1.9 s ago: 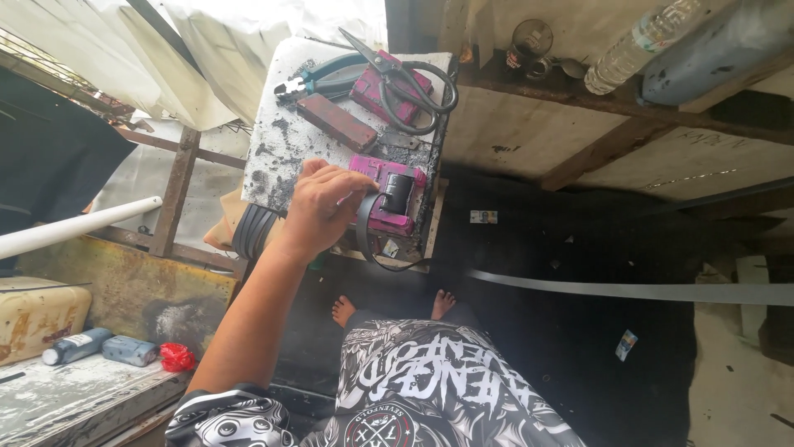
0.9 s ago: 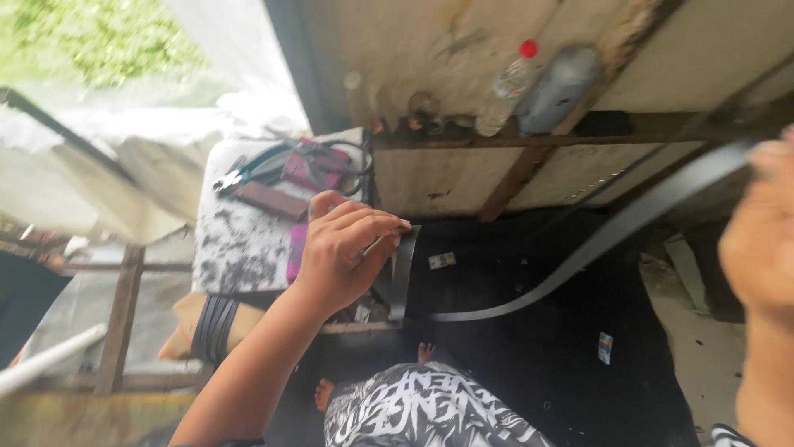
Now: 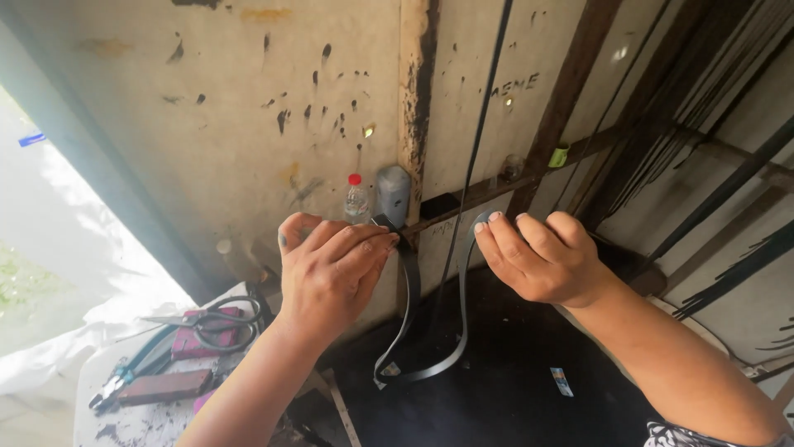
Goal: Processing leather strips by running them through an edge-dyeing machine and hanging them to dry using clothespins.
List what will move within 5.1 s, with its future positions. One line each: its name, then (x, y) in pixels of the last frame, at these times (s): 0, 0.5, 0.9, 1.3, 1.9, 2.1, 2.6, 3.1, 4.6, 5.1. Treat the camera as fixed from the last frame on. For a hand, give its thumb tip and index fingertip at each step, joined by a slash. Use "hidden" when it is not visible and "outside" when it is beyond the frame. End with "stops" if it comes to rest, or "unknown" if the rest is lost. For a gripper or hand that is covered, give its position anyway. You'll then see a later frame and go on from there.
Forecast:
long black leather strip: (419, 374) (438, 380) (466, 400) outside (568, 401) (640, 396) (672, 291) (704, 279) outside outside
left hand: (386, 242)/(392, 246) (416, 213)/(419, 217) (425, 215)/(434, 221) (450, 224)/(450, 240) (577, 186)/(592, 207) (660, 170)/(667, 191) outside outside outside outside
right hand: (491, 231)/(482, 228) (548, 229)/(539, 226) (582, 255)/(577, 246) (613, 277)/(611, 282) (735, 319)/(731, 320) (752, 337)/(741, 322) (738, 379)/(739, 375) (734, 374)/(727, 374) outside outside

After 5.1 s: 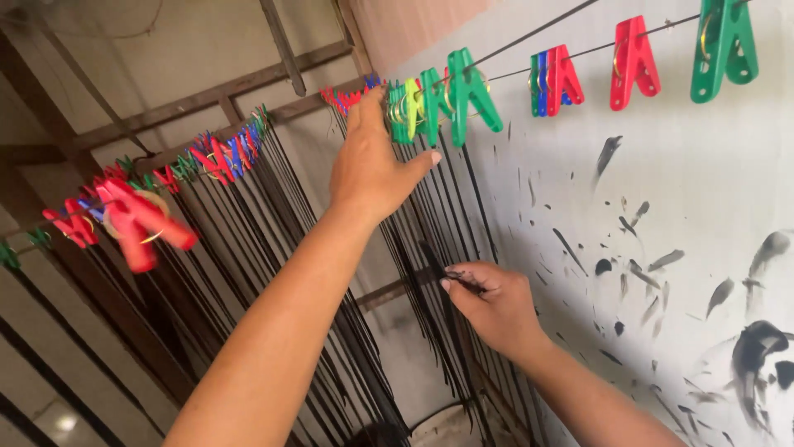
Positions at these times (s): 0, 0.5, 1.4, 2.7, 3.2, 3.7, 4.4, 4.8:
long black leather strip: (457, 335) (487, 311) (481, 292) (477, 282) (467, 299) (449, 304) (431, 287) (430, 288)
left hand: (430, 161)/(381, 90) (401, 140)/(391, 78) (337, 111)/(364, 109) (351, 111)/(385, 53) (369, 93)/(381, 88) (370, 89)/(366, 90) (334, 110)/(350, 97) (362, 103)/(371, 92)
right hand: (452, 277)/(447, 272) (476, 243)/(471, 238) (435, 185)/(438, 180) (421, 157)/(420, 154) (449, 196)/(426, 222) (463, 285)/(445, 301) (477, 315)/(457, 331) (485, 321)/(461, 338)

